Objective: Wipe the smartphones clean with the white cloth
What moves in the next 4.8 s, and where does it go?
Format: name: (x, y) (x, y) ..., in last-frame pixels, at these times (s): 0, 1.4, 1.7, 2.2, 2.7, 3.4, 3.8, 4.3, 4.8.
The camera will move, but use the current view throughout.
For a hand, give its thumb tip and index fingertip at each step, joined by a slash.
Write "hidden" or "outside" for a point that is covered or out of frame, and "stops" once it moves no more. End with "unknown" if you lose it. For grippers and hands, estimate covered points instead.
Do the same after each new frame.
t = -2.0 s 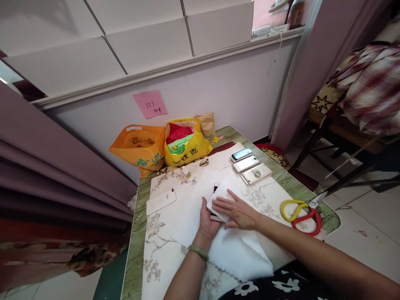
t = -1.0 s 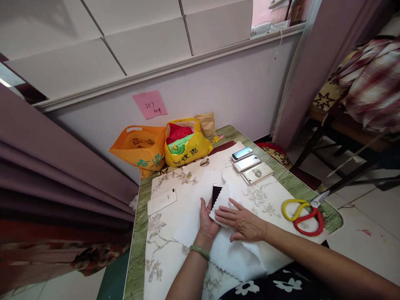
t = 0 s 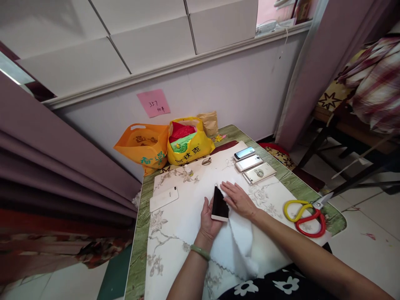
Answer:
left hand: (209, 197)/(218, 192) (216, 199)/(217, 191) (216, 200)/(218, 192) (205, 197)/(221, 195) (206, 196)/(222, 191) (206, 197)/(224, 193) (212, 197)/(221, 190) (219, 203)/(218, 190) (218, 202)/(218, 189)
right hand: (225, 198)/(220, 186) (231, 204)/(223, 193) (231, 214)/(223, 200) (221, 222)/(215, 203) (220, 204)/(215, 190) (220, 221)/(214, 206) (223, 195)/(219, 182) (229, 200)/(231, 187) (234, 200)/(230, 187)

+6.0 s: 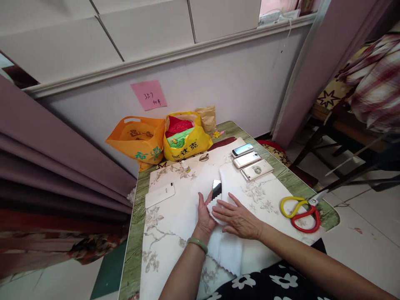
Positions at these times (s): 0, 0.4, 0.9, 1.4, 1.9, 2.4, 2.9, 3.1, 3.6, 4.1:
left hand: (203, 192)/(217, 188) (202, 192)/(217, 186) (205, 192)/(218, 187) (206, 193)/(218, 188) (206, 192)/(219, 187) (210, 193)/(218, 189) (215, 196)/(217, 190) stops
right hand: (223, 233)/(212, 214) (233, 233)/(222, 215) (226, 221)/(219, 202) (224, 220)/(218, 200) (225, 203)/(222, 187) (222, 201)/(217, 190) (237, 191)/(230, 184) (240, 187)/(234, 180) (226, 200)/(220, 187) (232, 196)/(220, 184)

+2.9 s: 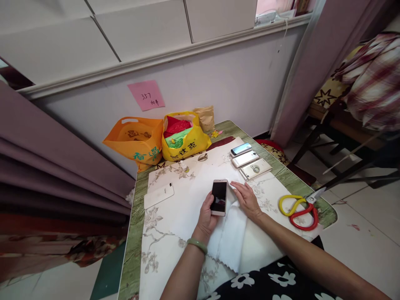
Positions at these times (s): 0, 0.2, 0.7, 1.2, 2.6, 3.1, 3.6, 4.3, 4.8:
rose-gold smartphone: (219, 197) (218, 197) (216, 199) (215, 199) (210, 197) (210, 196) (210, 197) (213, 199) (211, 201)
left hand: (214, 195)/(215, 189) (215, 196)/(216, 189) (213, 197)/(215, 192) (213, 197)/(216, 192) (203, 197)/(209, 189) (202, 195)/(212, 192) stops
right hand: (235, 190)/(229, 184) (238, 187)/(232, 179) (225, 199)/(218, 187) (230, 196)/(219, 184) (222, 205)/(216, 193) (212, 229)/(207, 203) (213, 226)/(208, 202) (216, 203)/(215, 185) (214, 220)/(208, 197)

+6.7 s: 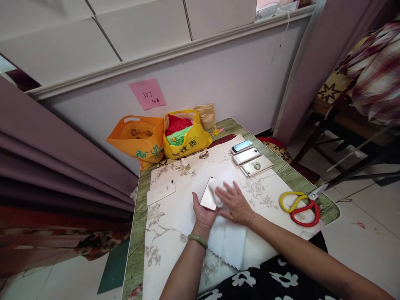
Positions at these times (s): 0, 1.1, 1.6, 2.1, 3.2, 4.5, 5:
rose-gold smartphone: (211, 193) (209, 197) (207, 195) hidden (209, 200) (214, 199) (215, 200)
right hand: (217, 216)/(213, 195) (207, 199)/(210, 180) (205, 209)/(202, 192) (204, 217)/(198, 198) (210, 201)/(207, 187) (219, 193)/(217, 188) (221, 192)/(218, 187)

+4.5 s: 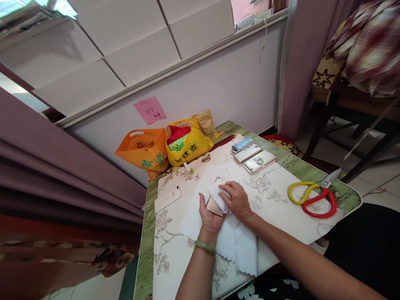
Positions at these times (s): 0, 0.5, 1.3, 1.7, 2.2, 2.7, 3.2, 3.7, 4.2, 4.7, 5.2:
right hand: (221, 191)/(220, 186) (224, 190)/(221, 185) (217, 200)/(215, 193) (224, 189)/(224, 179) (221, 192)/(221, 179) (219, 194)/(219, 181) (220, 195)/(218, 181) (216, 204)/(211, 190) (216, 208)/(210, 201) (221, 197)/(217, 193) (219, 201)/(215, 188)

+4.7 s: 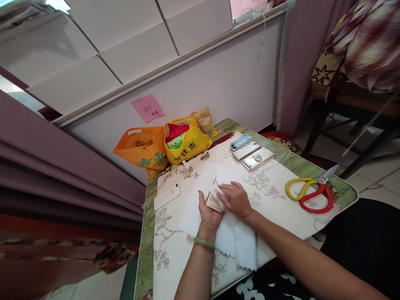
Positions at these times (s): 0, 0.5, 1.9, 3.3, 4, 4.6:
rose-gold smartphone: (216, 197) (216, 197) (210, 190) (225, 193) (225, 193) (221, 185)
white cloth with zigzag edges: (232, 222) (232, 222) (236, 217) (237, 221) (236, 220) (236, 215)
left hand: (202, 191)/(215, 185) (202, 191)/(213, 184) (206, 194)/(207, 186) (225, 195)/(223, 186) (225, 196)/(223, 186) (217, 189)/(217, 186)
right hand: (219, 195)/(215, 191) (217, 198)/(214, 185) (246, 175)/(239, 176) (232, 180)/(231, 186) (229, 182)/(231, 185) (229, 179)/(231, 176)

